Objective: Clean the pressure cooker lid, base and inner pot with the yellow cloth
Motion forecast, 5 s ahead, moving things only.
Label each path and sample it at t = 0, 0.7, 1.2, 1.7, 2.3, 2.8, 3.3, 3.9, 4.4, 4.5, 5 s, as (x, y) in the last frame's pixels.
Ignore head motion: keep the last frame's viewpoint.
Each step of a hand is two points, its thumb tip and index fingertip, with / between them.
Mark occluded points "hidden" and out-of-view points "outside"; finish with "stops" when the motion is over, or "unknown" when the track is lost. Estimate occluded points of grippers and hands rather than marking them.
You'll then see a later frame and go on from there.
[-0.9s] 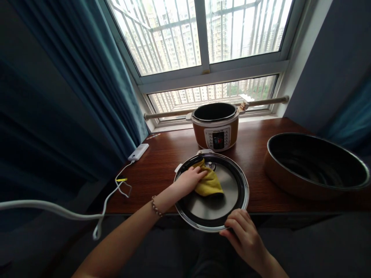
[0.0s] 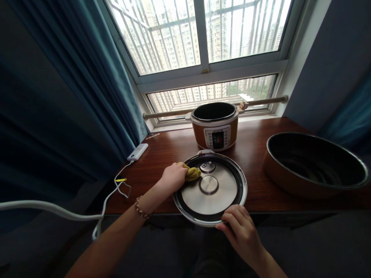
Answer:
yellow cloth with black trim: (191, 173) (206, 206) (189, 199) (197, 204) (201, 214) (248, 170) (196, 161) (245, 177) (199, 228) (197, 225) (200, 215)
left hand: (182, 174)/(187, 175) (211, 223)/(216, 230) (178, 209)/(190, 210) (188, 219)/(201, 208) (198, 239)/(198, 208) (203, 237)/(210, 223) (197, 234)/(204, 227) (197, 231)/(206, 221) (192, 234)/(197, 213) (192, 234)/(197, 213) (185, 226)/(192, 207)
right hand: (221, 224)/(223, 224) (219, 225)/(220, 225) (215, 230)/(217, 224) (218, 228)/(219, 202) (212, 220)/(206, 209) (255, 173)/(254, 170) (199, 157)/(196, 158) (267, 182)/(254, 174) (220, 238)/(212, 235) (210, 237)/(206, 232) (210, 214)/(209, 220)

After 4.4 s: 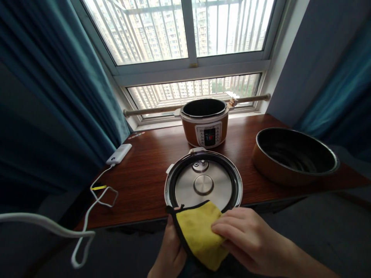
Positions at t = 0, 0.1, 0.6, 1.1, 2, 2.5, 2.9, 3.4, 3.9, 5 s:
yellow cloth with black trim: (200, 232) (197, 228) (197, 216) (219, 160) (201, 183) (196, 186) (212, 184) (233, 179) (168, 225) (191, 160)
round pressure cooker lid: (203, 186) (203, 186) (204, 186) (202, 165) (174, 195) (169, 194) (167, 192) (172, 194) stops
left hand: (191, 237)/(195, 215) (190, 238)/(195, 215) (183, 230)/(189, 209) (153, 224)/(158, 209) (133, 230)/(147, 219) (162, 240)/(165, 231) (159, 239)/(161, 228) (163, 241)/(166, 233) (164, 242)/(165, 227) (169, 240)/(167, 230)
right hand: (223, 239)/(214, 236) (212, 239)/(207, 234) (208, 213)/(207, 220) (217, 159)/(217, 151) (203, 180)/(200, 179) (200, 182)/(196, 183) (218, 180)/(213, 182) (240, 176)/(236, 179) (173, 245)/(162, 233) (191, 163)/(189, 162)

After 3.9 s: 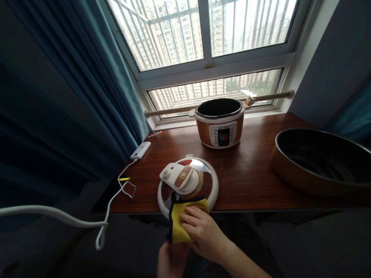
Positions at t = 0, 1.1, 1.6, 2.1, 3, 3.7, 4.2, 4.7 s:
yellow cloth with black trim: (183, 219) (205, 159) (185, 222) (174, 224) (139, 212) (165, 194) (163, 166) (189, 158)
right hand: (187, 238)/(178, 226) (205, 163)/(202, 161) (188, 239)/(180, 224) (181, 205)/(175, 206) (205, 208)/(207, 191) (203, 210)/(209, 192) stops

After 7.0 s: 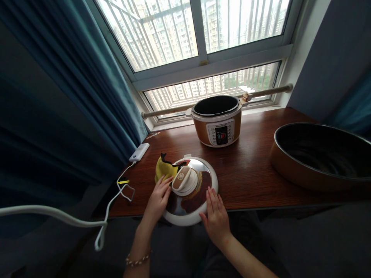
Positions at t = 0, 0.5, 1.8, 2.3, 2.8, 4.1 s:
yellow cloth with black trim: (166, 169) (162, 203) (205, 185) (217, 181) (240, 193) (268, 179)
round pressure cooker lid: (188, 190) (188, 189) (186, 193) (187, 190) (186, 188) (154, 175)
left hand: (171, 188)/(176, 181) (194, 201)/(191, 189) (195, 192)/(195, 180) (186, 180)/(179, 171) (186, 175)/(184, 168) (169, 163)/(171, 153)
right hand: (200, 212)/(206, 193) (202, 211)/(207, 193) (200, 206)/(201, 184) (216, 179)/(213, 169) (246, 200)/(235, 186) (272, 173)/(267, 169)

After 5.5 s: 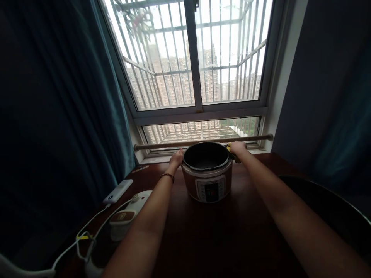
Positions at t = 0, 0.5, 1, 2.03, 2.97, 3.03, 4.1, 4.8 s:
yellow cloth with black trim: (232, 152) (240, 163) (245, 165) (194, 204) (236, 167) (234, 164) hidden (206, 203)
orange and white pressure cooker base: (207, 173) (211, 186) (214, 189) stops
left hand: (184, 148)/(187, 153) (183, 156)/(187, 160) unknown
right hand: (229, 151)/(232, 149) (242, 158)/(241, 159) (244, 159)/(247, 161) (193, 190)/(201, 191) (231, 163)/(235, 164) (229, 161)/(232, 162) unknown

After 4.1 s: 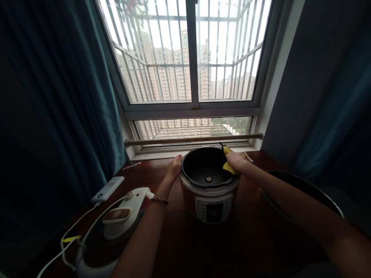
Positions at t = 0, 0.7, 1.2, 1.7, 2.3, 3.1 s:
yellow cloth with black trim: hidden (206, 197) (210, 199) (178, 172) (195, 157) (184, 172)
left hand: (180, 155)/(183, 157) (179, 153)/(183, 154) (203, 188)/(204, 178) (177, 161)/(179, 161) (204, 149)/(202, 148) (182, 160)/(183, 163)

